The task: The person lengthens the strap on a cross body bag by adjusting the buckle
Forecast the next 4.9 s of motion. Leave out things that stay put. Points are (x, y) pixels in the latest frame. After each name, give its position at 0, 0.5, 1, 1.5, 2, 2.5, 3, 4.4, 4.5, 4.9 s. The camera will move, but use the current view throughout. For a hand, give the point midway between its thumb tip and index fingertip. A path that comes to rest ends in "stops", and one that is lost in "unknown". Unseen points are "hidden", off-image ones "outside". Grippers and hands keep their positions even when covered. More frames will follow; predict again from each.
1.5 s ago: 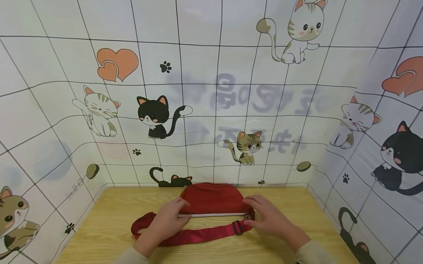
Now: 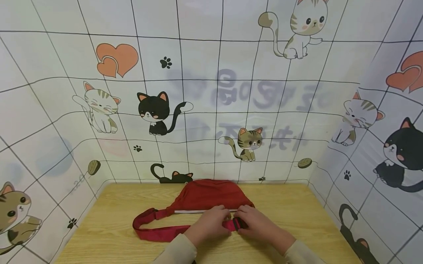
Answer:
left hand: (233, 228) (234, 224) (234, 219) (236, 215) stops
right hand: (238, 225) (239, 221) (241, 217) (241, 215) (242, 215) (241, 216) (239, 216) stops

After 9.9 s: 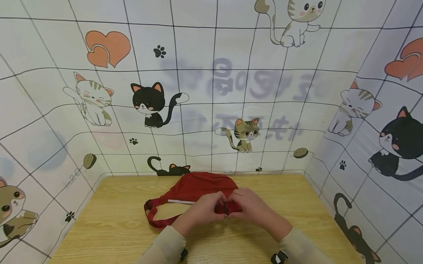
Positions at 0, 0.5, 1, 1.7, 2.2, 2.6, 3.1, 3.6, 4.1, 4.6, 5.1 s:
left hand: (229, 211) (228, 209) (226, 209) (226, 209) (225, 210) (222, 209) stops
right hand: (232, 210) (236, 207) (241, 204) (240, 210) (239, 210) (244, 207) (233, 207) (231, 208) (239, 206) (240, 206) (229, 206)

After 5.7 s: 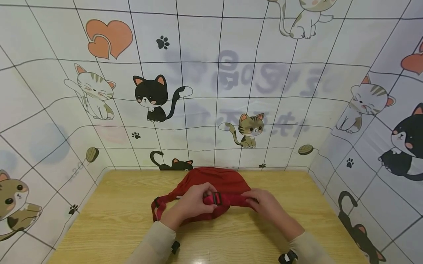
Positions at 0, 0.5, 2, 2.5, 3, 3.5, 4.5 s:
left hand: (219, 201) (220, 202) (220, 206) (215, 206) (217, 206) (210, 206) (217, 207)
right hand: (246, 199) (233, 200) (224, 205) (225, 204) (220, 206) (223, 206) (219, 207)

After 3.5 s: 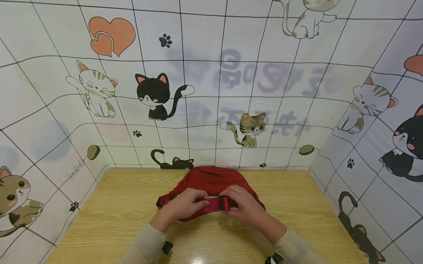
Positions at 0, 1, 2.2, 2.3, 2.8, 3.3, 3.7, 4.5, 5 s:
left hand: (210, 205) (218, 206) (220, 206) (220, 206) (218, 205) (219, 206) (216, 205) (216, 206) (213, 205)

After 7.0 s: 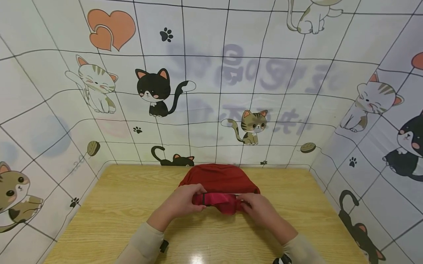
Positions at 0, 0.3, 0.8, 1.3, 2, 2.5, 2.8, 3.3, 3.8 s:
right hand: (242, 203) (252, 203) (248, 203) (229, 206) (241, 202) (250, 203) (250, 203) (238, 203) (221, 203)

